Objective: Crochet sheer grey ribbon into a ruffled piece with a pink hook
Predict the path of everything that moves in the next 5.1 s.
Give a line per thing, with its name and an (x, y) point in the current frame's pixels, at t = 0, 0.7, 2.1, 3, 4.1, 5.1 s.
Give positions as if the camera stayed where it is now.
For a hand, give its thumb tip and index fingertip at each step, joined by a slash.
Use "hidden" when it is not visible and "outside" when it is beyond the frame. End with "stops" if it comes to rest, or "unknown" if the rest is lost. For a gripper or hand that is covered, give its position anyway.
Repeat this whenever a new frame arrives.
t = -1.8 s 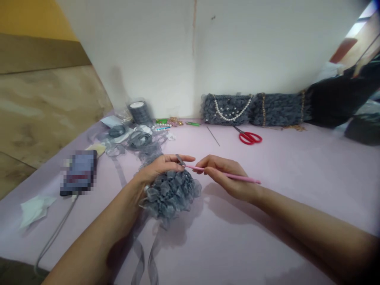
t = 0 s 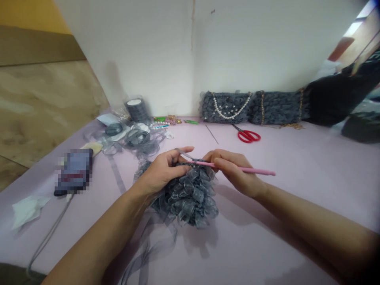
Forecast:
pink crochet hook: (232, 168) (215, 183) (230, 166) (213, 179) (222, 174) (222, 165)
ruffled grey ribbon crochet piece: (183, 194) (184, 190) (175, 194) (187, 195) (167, 197) (189, 200)
left hand: (193, 168)/(194, 148) (197, 163)/(190, 149) (188, 173)/(195, 163) (201, 164)/(193, 148) (183, 171)/(191, 159) (191, 163)/(193, 142)
right hand: (213, 159)/(211, 173) (199, 169)/(203, 176) (207, 162)/(204, 172) (201, 167)/(208, 174) (204, 172)/(200, 177) (205, 156)/(216, 170)

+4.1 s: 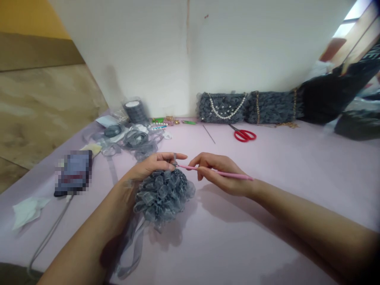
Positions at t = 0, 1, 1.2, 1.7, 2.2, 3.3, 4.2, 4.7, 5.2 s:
pink crochet hook: (215, 172) (215, 163) (217, 164) (214, 167) (223, 164) (220, 173) (212, 180) (215, 178) (215, 175)
ruffled grey ribbon crochet piece: (164, 195) (184, 197) (184, 195) (184, 198) (182, 195) (180, 193) (185, 197) (181, 200) (167, 198)
left hand: (178, 169)/(187, 158) (186, 161)/(188, 141) (193, 167)/(190, 141) (196, 165)/(193, 147) (187, 171)/(186, 143) (185, 167)/(187, 150) (194, 163)/(187, 144) (193, 167)/(190, 149) (177, 168)/(185, 157)
right hand: (198, 170)/(195, 175) (200, 155)/(211, 168) (201, 156)/(210, 169) (197, 162)/(207, 173) (204, 158)/(204, 171) (199, 167)/(199, 174) (195, 166)/(207, 174) (199, 171)/(204, 176) (198, 172)/(202, 178)

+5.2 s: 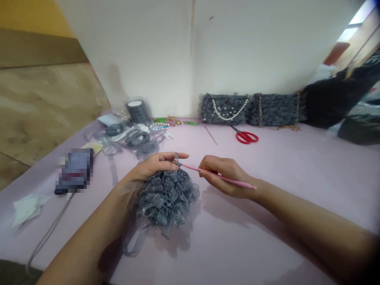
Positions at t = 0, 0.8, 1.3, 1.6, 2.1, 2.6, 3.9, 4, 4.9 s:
pink crochet hook: (217, 176) (218, 170) (218, 166) (220, 165) (227, 166) (211, 186) (222, 167) (219, 175) (219, 178)
ruffled grey ribbon crochet piece: (168, 199) (185, 200) (189, 200) (189, 201) (183, 194) (181, 189) (185, 195) (185, 196) (172, 203)
left hand: (179, 169)/(187, 157) (195, 169)/(196, 163) (194, 165)/(193, 143) (197, 173)/(192, 143) (190, 169)/(185, 141) (192, 166)/(184, 144) (190, 160)/(187, 142) (194, 163)/(187, 142) (185, 170)/(190, 155)
right hand: (200, 173)/(204, 179) (196, 161)/(210, 174) (202, 158)/(215, 171) (203, 157)/(215, 172) (210, 161)/(211, 175) (193, 171)/(199, 176) (201, 158)/(214, 171) (198, 165)/(210, 174) (201, 174)/(203, 180)

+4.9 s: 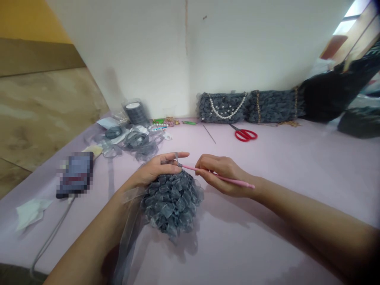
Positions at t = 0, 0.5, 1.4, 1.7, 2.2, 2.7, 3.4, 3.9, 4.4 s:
pink crochet hook: (217, 177) (218, 170) (218, 162) (219, 163) (220, 163) (228, 169) (219, 179) (220, 168) (212, 182)
ruffled grey ribbon crochet piece: (172, 203) (172, 206) (189, 200) (192, 202) (190, 202) (184, 193) (184, 195) (190, 202) (190, 199)
left hand: (184, 170)/(189, 155) (184, 175)/(192, 162) (186, 163)/(189, 144) (193, 166)/(193, 146) (196, 175)/(190, 145) (190, 170)/(183, 140) (189, 168)/(189, 152) (191, 173)/(195, 158) (194, 164)/(188, 146)
right hand: (199, 173)/(202, 179) (198, 168)/(199, 181) (200, 157)/(213, 170) (201, 157)/(215, 170) (202, 159)/(214, 172) (206, 166)/(209, 176) (199, 172)/(198, 177) (198, 160)/(208, 174) (196, 168)/(206, 175)

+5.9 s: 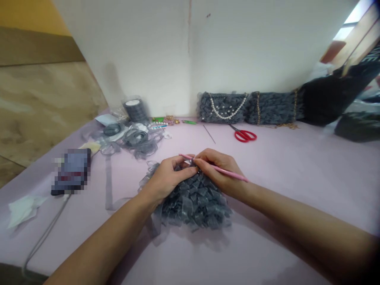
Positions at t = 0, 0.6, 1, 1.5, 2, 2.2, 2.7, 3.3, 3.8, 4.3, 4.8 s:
pink crochet hook: (214, 167) (219, 166) (222, 164) (230, 165) (218, 188) (212, 184) (226, 173) (219, 167) (216, 181) (220, 178) (222, 172)
ruffled grey ribbon crochet piece: (190, 199) (189, 204) (192, 203) (187, 197) (180, 189) (183, 194) (180, 194) (185, 197) (192, 203) (175, 204) (168, 210)
left hand: (200, 168)/(199, 163) (188, 164)/(193, 145) (196, 167)/(194, 146) (190, 172)/(187, 144) (186, 168)/(186, 141) (193, 167)/(187, 148) (182, 169)/(187, 152) (185, 156)/(188, 153) (197, 165)/(191, 147) (184, 168)/(187, 151) (177, 173)/(188, 159)
right hand: (196, 161)/(205, 172) (201, 157)/(213, 170) (203, 157)/(216, 170) (208, 162)/(213, 176) (196, 172)/(203, 180) (196, 169)/(202, 178) (205, 167)/(198, 175) (198, 158)/(215, 169) (199, 170)/(204, 176) (202, 174)/(206, 180) (203, 168)/(203, 180)

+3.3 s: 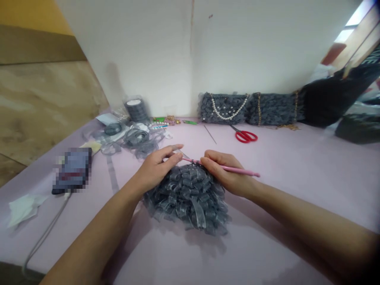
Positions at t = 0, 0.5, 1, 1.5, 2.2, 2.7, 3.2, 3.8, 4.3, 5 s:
pink crochet hook: (221, 167) (218, 181) (221, 178) (224, 172) (219, 161) (222, 164) (223, 165) (220, 184) (222, 182) (222, 167)
ruffled grey ribbon crochet piece: (186, 197) (194, 202) (177, 204) (169, 210) (191, 195) (192, 203) (193, 203) (184, 191) (188, 198) (190, 197)
left hand: (186, 156)/(190, 153) (199, 165)/(193, 147) (186, 167)/(189, 151) (179, 173)/(189, 159) (194, 161)/(192, 153) (192, 164)/(192, 144) (197, 176)/(190, 145) (188, 168)/(183, 139) (193, 170)/(191, 151) (191, 162)/(194, 157)
right hand: (200, 158)/(216, 169) (200, 170)/(205, 176) (204, 174)/(207, 180) (205, 168)/(204, 180) (200, 154)/(212, 168) (204, 157)/(217, 170) (205, 160)/(216, 173) (198, 171)/(203, 179) (201, 174)/(204, 179) (198, 159)/(215, 171)

